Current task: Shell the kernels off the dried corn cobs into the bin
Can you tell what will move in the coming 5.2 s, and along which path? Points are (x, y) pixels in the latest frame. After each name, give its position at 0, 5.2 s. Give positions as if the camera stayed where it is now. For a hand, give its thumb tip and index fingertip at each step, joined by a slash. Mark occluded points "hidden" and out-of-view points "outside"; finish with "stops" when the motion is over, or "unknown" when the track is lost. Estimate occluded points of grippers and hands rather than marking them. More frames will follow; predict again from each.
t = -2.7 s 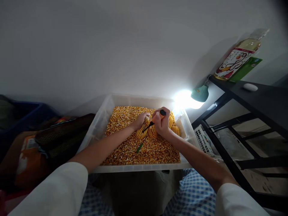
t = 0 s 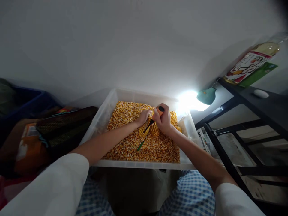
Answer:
orange-handled screwdriver: (153, 121) (162, 148)
small green-handled pick: (142, 144) (145, 124)
left hand: (150, 111)/(151, 115) (140, 107)/(143, 109)
right hand: (155, 114)/(158, 107) (147, 125)/(148, 126)

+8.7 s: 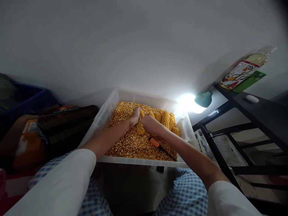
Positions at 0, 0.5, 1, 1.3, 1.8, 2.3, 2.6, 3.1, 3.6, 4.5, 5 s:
right hand: (144, 125)/(144, 126) (146, 121)/(149, 124) (148, 122)/(149, 124) (148, 123)/(147, 124) (145, 120)/(147, 123) (151, 123)/(152, 126) (150, 123)/(150, 124) (148, 123)/(148, 124) (148, 121)/(147, 122) (146, 120)/(147, 123) (147, 124)/(150, 126)

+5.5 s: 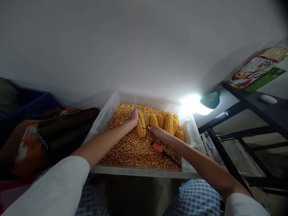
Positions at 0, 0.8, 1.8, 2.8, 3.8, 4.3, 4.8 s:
small green-handled pick: (147, 128) (146, 128) (148, 127) (152, 131) (146, 132) stops
left hand: (138, 109)/(141, 112) (135, 108)/(138, 110) (140, 107)/(143, 110) (149, 111)/(151, 117) unknown
right hand: (148, 127)/(151, 135) (146, 129)/(146, 135) (150, 128)/(153, 131) (152, 132)/(155, 134) (150, 134)/(152, 134) (150, 140)/(149, 142) (150, 134)/(152, 134)

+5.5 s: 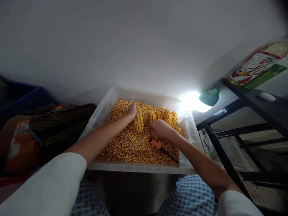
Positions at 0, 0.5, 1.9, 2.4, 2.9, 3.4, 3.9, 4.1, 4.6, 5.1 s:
dried corn cob: (139, 120) hidden (139, 121) (143, 127) (141, 122) (144, 128) (139, 121) (140, 122) (142, 123) (143, 124)
small green-handled pick: (145, 127) (144, 128) (144, 128) (145, 127) (146, 126) (146, 126) (147, 125) (149, 115) (151, 114) (153, 116)
right hand: (148, 128)/(151, 129) (148, 130)/(151, 131) (149, 134)/(148, 134) (147, 133)/(148, 133) (148, 128)/(151, 129) (147, 134)/(147, 134) (150, 125)/(153, 127) (154, 117)/(155, 119) (155, 116)/(157, 119) (156, 117)/(158, 121)

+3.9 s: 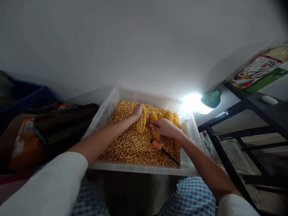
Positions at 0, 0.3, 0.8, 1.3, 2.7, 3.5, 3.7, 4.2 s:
small green-handled pick: (148, 125) (151, 116) (153, 115) (155, 116) (162, 125) (158, 118) stops
left hand: (144, 104)/(146, 109) (146, 106)/(147, 110) (148, 107)/(150, 112) (149, 107)/(149, 114) (159, 124)/(156, 127) (154, 108)/(152, 116) (154, 108)/(152, 116) (153, 106)/(150, 114)
right hand: (152, 125)/(155, 128) (156, 118)/(157, 120) (157, 117)/(158, 120) (158, 118)/(160, 122) (163, 126)/(167, 130) (161, 119)/(164, 124) stops

